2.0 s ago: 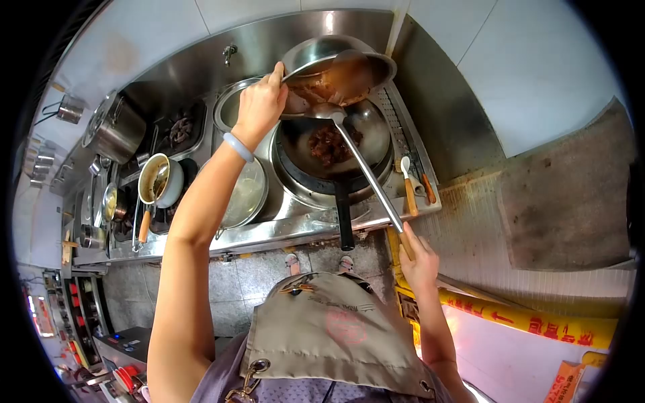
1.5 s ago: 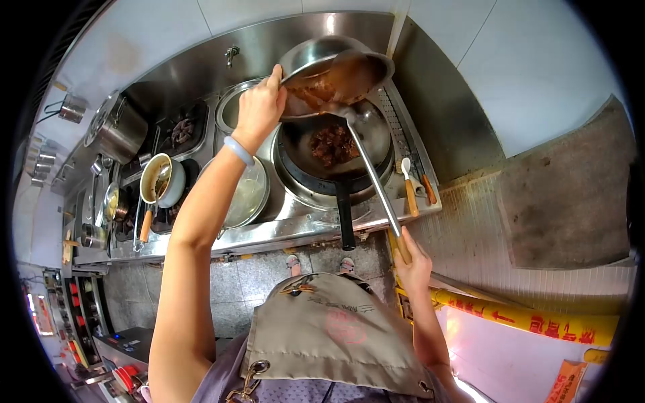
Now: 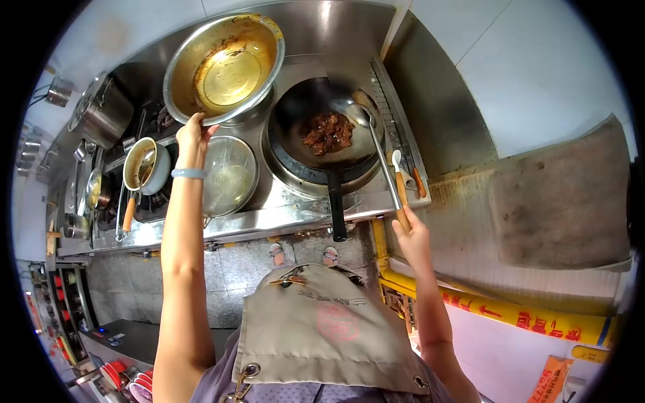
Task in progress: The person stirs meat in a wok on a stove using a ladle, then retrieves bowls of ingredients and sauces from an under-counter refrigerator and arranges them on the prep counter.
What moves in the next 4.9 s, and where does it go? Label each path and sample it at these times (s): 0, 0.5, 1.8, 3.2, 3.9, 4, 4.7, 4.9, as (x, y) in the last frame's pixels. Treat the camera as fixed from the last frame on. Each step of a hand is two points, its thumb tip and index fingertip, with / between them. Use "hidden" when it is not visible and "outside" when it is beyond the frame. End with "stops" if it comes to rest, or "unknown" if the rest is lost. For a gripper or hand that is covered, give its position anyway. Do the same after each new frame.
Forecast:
sauce-stained steel basin: (224, 69) (194, 91) (177, 102) (140, 99) (162, 104) (153, 106) stops
long steel ladle with wooden handle: (384, 164) (378, 171) (385, 189) (367, 160) (358, 156) (353, 157) (381, 156) (387, 157)
left hand: (201, 108)/(204, 113) (176, 138)/(180, 142) (159, 149)/(162, 150) (126, 130)/(128, 133) (148, 121)/(149, 120) (147, 120)/(149, 120) (268, 246)/(273, 257) (314, 236)/(314, 234)
right hand: (396, 220)/(406, 205) (395, 225)/(403, 207) (429, 242)/(429, 220) (383, 222)/(390, 202) (359, 230)/(375, 214) (361, 226)/(376, 211) (404, 211)/(410, 192) (413, 212)/(417, 194)

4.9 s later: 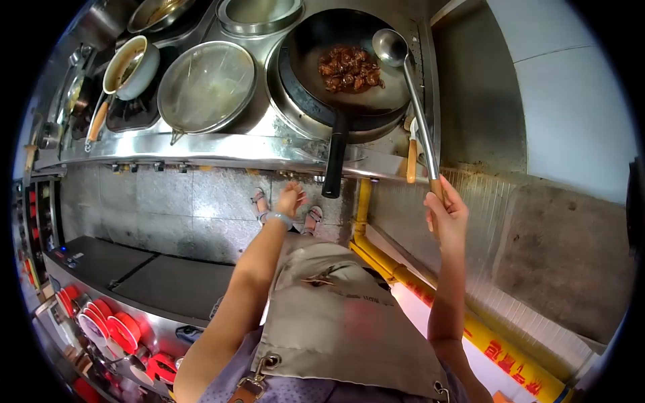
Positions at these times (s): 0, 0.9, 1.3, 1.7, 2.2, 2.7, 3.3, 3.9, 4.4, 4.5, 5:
long steel ladle with wooden handle: (419, 119) (427, 118) (425, 120) (424, 121) (422, 120) (415, 85) (313, 21) outside outside stops
left hand: (299, 181)/(299, 179) (318, 176)/(315, 176) (318, 176)/(315, 175) (319, 175)/(314, 175) (320, 176)/(315, 175) (261, 214)/(261, 214) (132, 66)/(142, 67) outside outside stops
right hand: (429, 193)/(438, 174) (442, 188)/(448, 171) (441, 188)/(447, 170) (438, 188)/(445, 170) (437, 186)/(443, 168) (434, 154)/(435, 136) (329, 66)/(331, 57) (250, 0)/(249, 5) outside stops

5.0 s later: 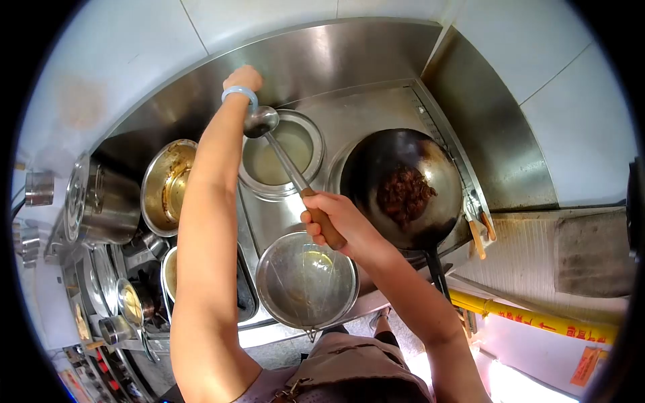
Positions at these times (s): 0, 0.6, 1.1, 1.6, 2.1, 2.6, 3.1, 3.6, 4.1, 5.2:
long steel ladle with wooden handle: (289, 167) (299, 161) (299, 163) (295, 165) (290, 167) (340, 184) (478, 246) (504, 253) (501, 249) (490, 249)
left hand: (252, 75)/(250, 74) (254, 74)/(252, 76) (254, 76)/(252, 77) (259, 79)/(252, 84) (257, 79)/(249, 81) (250, 79)/(238, 90) (269, 331)/(269, 340) (450, 311)/(438, 303) (426, 304)/(436, 301) (397, 273)/(396, 270)
right hand: (309, 198)/(308, 202) (310, 191)/(306, 195) (311, 193)/(308, 197) (310, 193)/(308, 196) (310, 192)/(309, 197) (376, 205)/(360, 203) (501, 265)/(492, 259) (508, 275)/(509, 254) (507, 276)/(507, 254) (502, 285)/(505, 261)

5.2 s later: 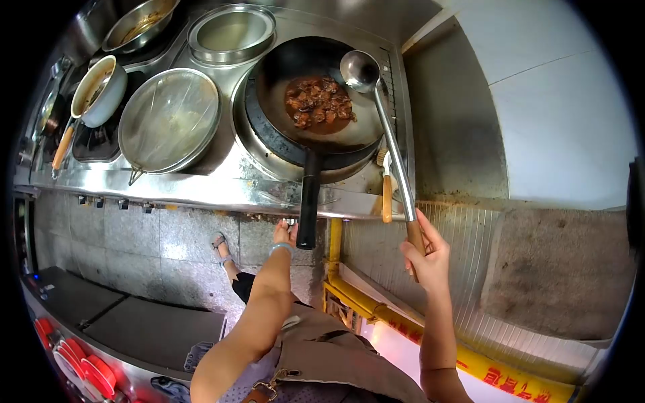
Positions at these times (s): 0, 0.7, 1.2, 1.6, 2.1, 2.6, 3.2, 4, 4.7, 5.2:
long steel ladle with wooden handle: (395, 156) (363, 143) (369, 231) stops
black wok with long handle: (319, 97) (319, 97) (324, 98) (325, 123) (326, 133) stops
brown sauced meat pieces: (319, 103) (319, 103) (319, 103) (322, 131) (325, 144) (326, 143) (330, 143) (333, 145) stops
left hand: (284, 216)/(285, 213) (286, 216)/(283, 216) (330, 212)/(324, 217) (339, 277)/(331, 279) (342, 288)/(334, 291) (337, 287)/(331, 290) (337, 288)/(329, 290) (341, 286)/(332, 290) stops
right hand: (405, 243)/(417, 209) (385, 206)/(391, 180) (408, 229)/(408, 219) (351, 223)/(345, 218) (343, 225)/(337, 223) (347, 227)/(345, 222) (349, 219)/(346, 217) (295, 216)/(290, 217) stops

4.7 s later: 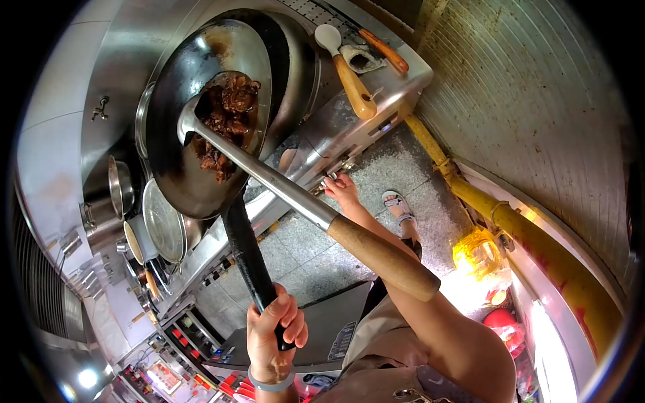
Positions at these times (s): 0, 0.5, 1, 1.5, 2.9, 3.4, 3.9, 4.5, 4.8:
long steel ladle with wooden handle: (292, 193) (292, 193) (292, 193) (292, 193) (292, 193) (292, 193) (204, 122) (178, 113) (208, 183)
black wok with long handle: (210, 119) (210, 119) (203, 108) (203, 101) (201, 107) (206, 89) (168, 112) (155, 124) (159, 127)
brown sauced meat pieces: (225, 123) (225, 123) (221, 111) (220, 104) (217, 111) (219, 92) (195, 109) (195, 109) (178, 120)
left hand: (282, 292)/(282, 302) (281, 292)/(280, 303) (252, 271)/(252, 283) (240, 258)/(240, 264) (246, 265)/(247, 275) (246, 208)/(244, 217) (248, 197)/(255, 205) (237, 208)/(241, 218) (238, 203)/(242, 217)
right hand: (325, 176)/(329, 172) (325, 176)/(330, 172) (324, 177)/(331, 171) (325, 178)/(331, 172) (326, 177)/(331, 172) (332, 181)/(339, 178) (287, 146)/(255, 97) (259, 189)/(262, 131) (303, 264)/(308, 206)

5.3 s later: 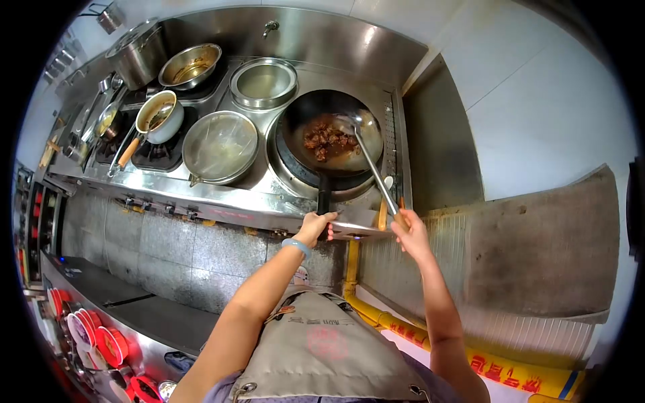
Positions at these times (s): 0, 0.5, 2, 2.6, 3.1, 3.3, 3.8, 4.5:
long steel ladle with wooden handle: (377, 178) (349, 153) (361, 158) (359, 171) (384, 196) (365, 183) (368, 159) (356, 169)
brown sauced meat pieces: (329, 140) (327, 137) (328, 134) (328, 149) (325, 145) (324, 139) (328, 132) (322, 154)
left hand: (335, 211)/(332, 217) (246, 255)/(254, 262) (212, 302)/(215, 304) stops
right hand: (391, 223)/(396, 212) (372, 192)/(377, 180) (366, 189)/(367, 187) (406, 211)/(402, 191) (424, 245)/(425, 224) (399, 230)/(400, 210) (372, 199)/(376, 191) (399, 211)/(400, 191)

